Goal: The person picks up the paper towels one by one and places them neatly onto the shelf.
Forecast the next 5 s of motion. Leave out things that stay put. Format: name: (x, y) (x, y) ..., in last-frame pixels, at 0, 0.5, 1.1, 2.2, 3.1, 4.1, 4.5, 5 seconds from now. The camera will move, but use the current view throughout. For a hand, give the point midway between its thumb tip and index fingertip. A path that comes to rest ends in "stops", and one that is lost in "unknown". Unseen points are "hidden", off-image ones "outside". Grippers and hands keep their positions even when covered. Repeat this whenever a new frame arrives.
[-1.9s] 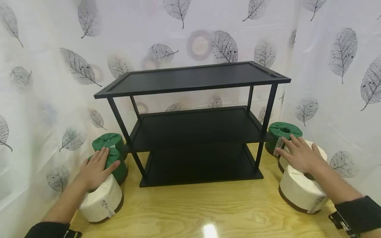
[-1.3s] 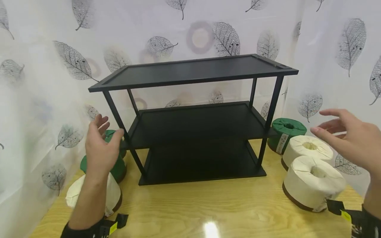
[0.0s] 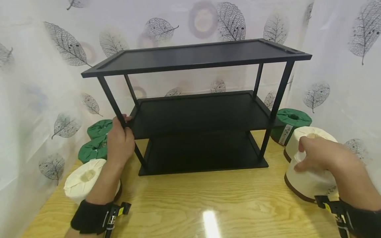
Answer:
white wrapped paper roll with brown base: (311, 177) (313, 176) (309, 174) (283, 161) (264, 161) (260, 167) (260, 165) (253, 157)
left hand: (124, 121) (124, 120) (124, 120) (125, 120) (125, 120) (115, 113) (119, 113) (126, 117)
right hand: (299, 161) (304, 160) (299, 157) (278, 146) (262, 151) (265, 175) (265, 171) (261, 160)

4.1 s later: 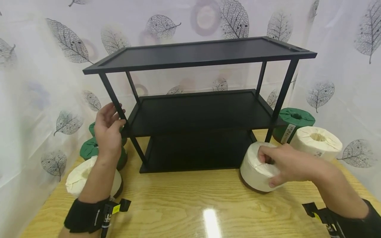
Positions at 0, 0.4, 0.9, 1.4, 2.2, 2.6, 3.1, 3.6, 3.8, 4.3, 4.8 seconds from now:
white wrapped paper roll with brown base: (262, 167) (261, 166) (255, 157) (245, 150) (238, 145) stops
left hand: (116, 111) (121, 111) (127, 115) (126, 115) unknown
right hand: (266, 175) (267, 171) (263, 160) (254, 152) (241, 142) (236, 140) (240, 140) stops

